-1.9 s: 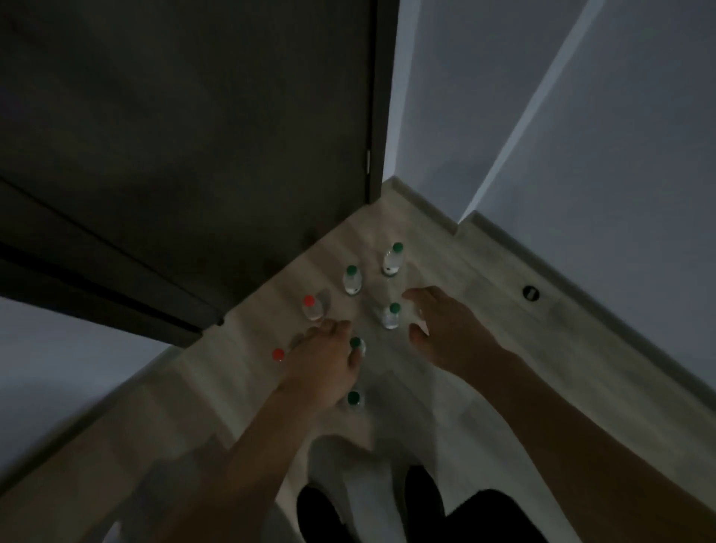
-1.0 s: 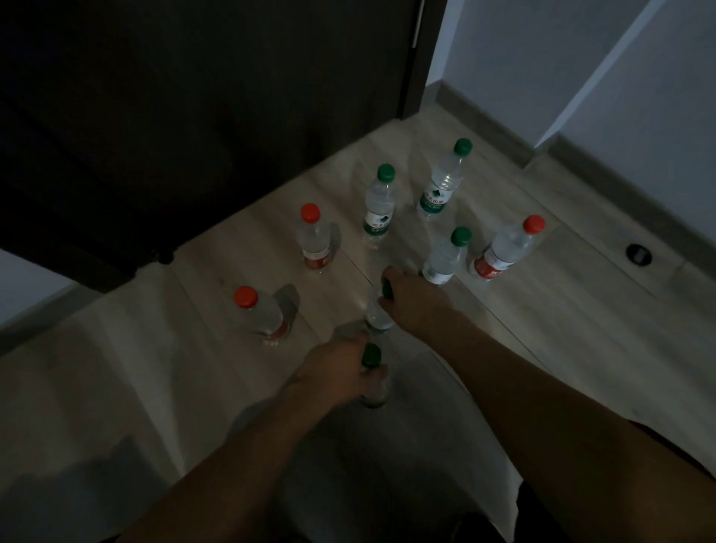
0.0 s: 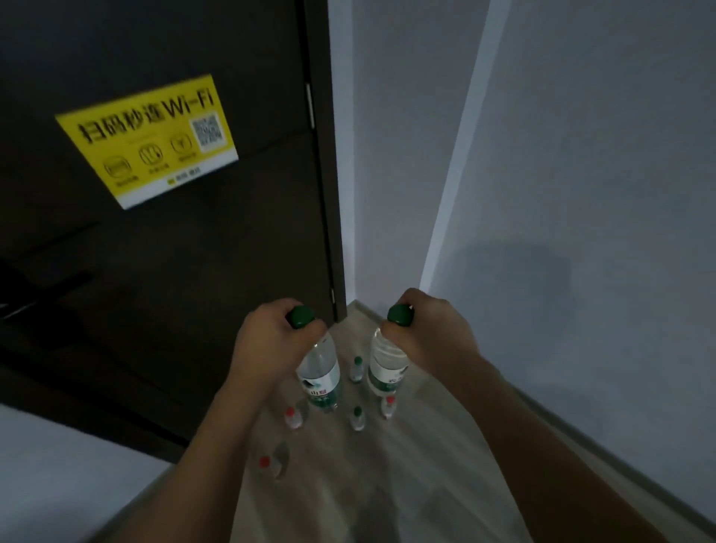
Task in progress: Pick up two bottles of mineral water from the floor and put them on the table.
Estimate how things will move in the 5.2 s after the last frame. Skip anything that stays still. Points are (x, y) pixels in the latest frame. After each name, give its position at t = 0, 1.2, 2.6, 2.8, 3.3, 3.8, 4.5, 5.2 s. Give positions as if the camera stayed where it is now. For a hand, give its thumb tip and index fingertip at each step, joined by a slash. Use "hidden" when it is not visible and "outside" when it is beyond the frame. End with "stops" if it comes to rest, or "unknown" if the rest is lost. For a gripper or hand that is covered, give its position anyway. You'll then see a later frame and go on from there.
green-capped water bottle: (318, 363) (707, 452) hidden hidden hidden hidden hidden hidden
green-capped water bottle: (389, 356) outside hidden hidden hidden hidden hidden hidden
left hand: (320, 324)/(312, 327) (635, 353)/(623, 343) unknown
right hand: (385, 322)/(398, 317) outside unknown

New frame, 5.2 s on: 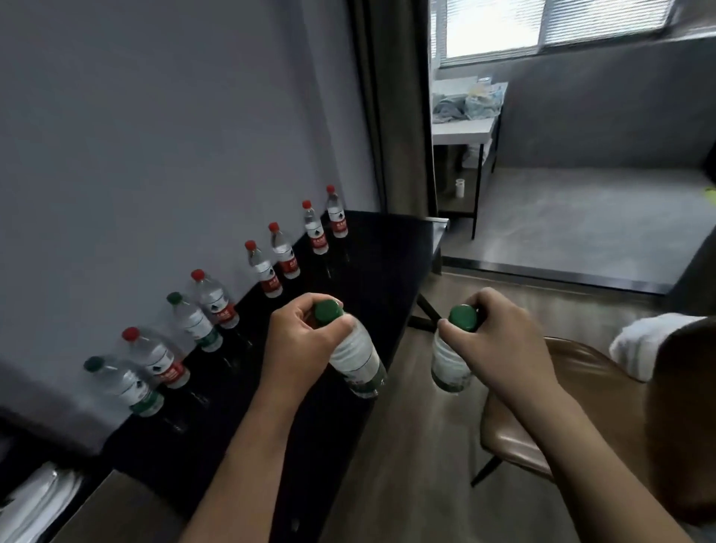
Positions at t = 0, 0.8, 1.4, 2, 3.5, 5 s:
green-capped water bottle: (352, 353) (336, 194) (359, 159) (361, 176) (352, 186) hidden
green-capped water bottle: (453, 354) (385, 208) (375, 176) (373, 188) hidden hidden
left hand: (351, 318)/(345, 309) (337, 205)/(334, 200) (357, 178)/(353, 176) (361, 194)/(357, 192) (261, 265)/(242, 267) unknown
right hand: (441, 322)/(463, 322) (378, 190)/(385, 189) (367, 167)/(375, 165) (367, 181)/(372, 180) (273, 242)/(254, 229) unknown

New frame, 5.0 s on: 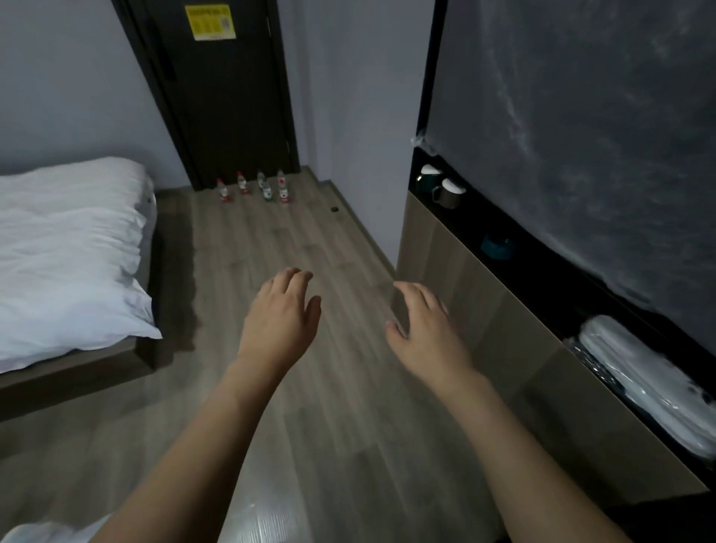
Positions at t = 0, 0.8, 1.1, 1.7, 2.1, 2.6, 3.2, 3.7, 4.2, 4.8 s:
red-capped water bottle: (223, 191) (223, 191) (223, 191) (223, 191) (223, 191) (223, 191) (223, 191) (223, 191) (221, 177) (219, 158)
red-capped water bottle: (243, 183) (243, 183) (243, 183) (243, 183) (243, 183) (243, 183) (243, 183) (243, 183) (241, 183) (237, 160)
left hand: (315, 298)/(305, 276) (181, 170)/(177, 161) (191, 137)/(188, 130) (199, 98)/(197, 95) (186, 78)/(185, 76) (199, 70)/(199, 68) (195, 72)/(195, 72) (206, 114)/(207, 114) (225, 179)/(224, 177) (219, 149)/(218, 149)
right hand: (390, 321)/(398, 281) (227, 176)/(234, 156) (230, 147)/(235, 131) (226, 100)/(230, 89) (211, 82)/(215, 72) (220, 74)/(224, 66) (210, 74)/(214, 68) (218, 110)/(222, 108) (236, 172)/(238, 169) (231, 147)/(235, 146)

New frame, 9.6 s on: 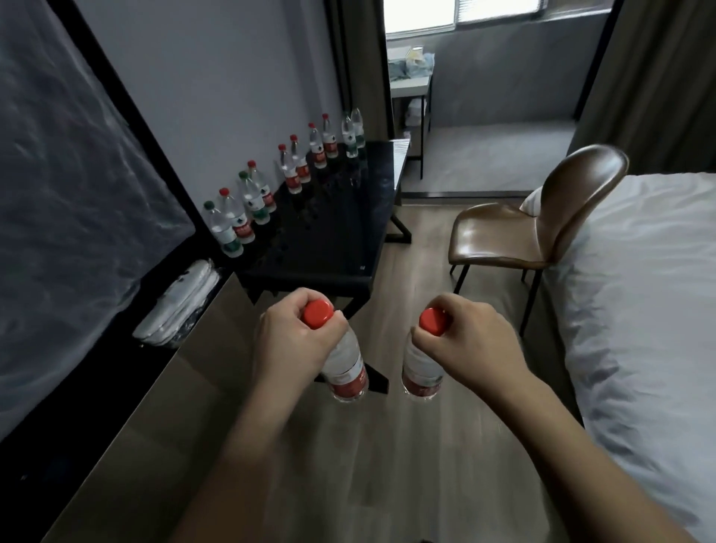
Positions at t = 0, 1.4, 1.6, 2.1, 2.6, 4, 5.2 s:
red-capped water bottle: (340, 356) (377, 142) (366, 130) (326, 150) (274, 186) (282, 165) hidden
red-capped water bottle: (425, 358) (404, 137) (390, 129) (335, 147) (280, 178) (284, 151) hidden
left hand: (339, 316)/(331, 313) (374, 129)/(370, 131) (362, 121)/(359, 124) (313, 150)/(309, 153) (258, 192)/(254, 197) (282, 191)/(268, 191) (399, 430)/(395, 473)
right hand: (413, 326)/(427, 321) (398, 132)/(401, 130) (383, 127)/(385, 124) (326, 146)/(326, 148) (271, 180)/(271, 180) (290, 168)/(271, 162) (346, 360)/(306, 383)

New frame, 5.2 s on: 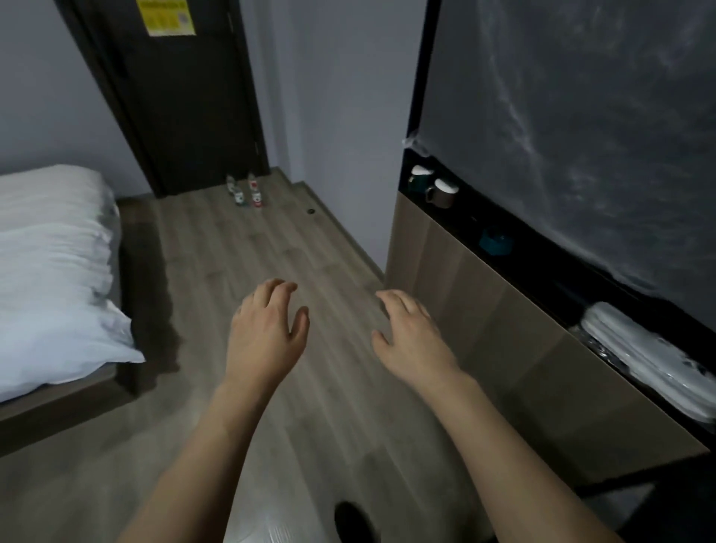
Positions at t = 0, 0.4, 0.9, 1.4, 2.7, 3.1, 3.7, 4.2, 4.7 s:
green-capped water bottle: (238, 196) (238, 196) (238, 196) (238, 196) (238, 196) (238, 196) (238, 196) (240, 193) (223, 112)
red-capped water bottle: (256, 197) (256, 197) (256, 197) (256, 197) (256, 197) (256, 197) (256, 197) (255, 191) (239, 113)
left hand: (302, 311)/(290, 289) (266, 215)/(257, 200) (226, 154)/(219, 146) (201, 104)/(196, 98) (195, 69)/(193, 67) (205, 73)/(204, 72) (232, 156)/(232, 155) (239, 184)/(239, 181) (222, 102)/(220, 99)
right hand: (375, 327)/(380, 287) (313, 227)/(318, 204) (269, 159)/(272, 142) (239, 114)/(243, 102) (219, 73)/(223, 68) (228, 78)/(231, 77) (246, 156)/(250, 155) (251, 180)/(255, 180) (234, 100)/(237, 99)

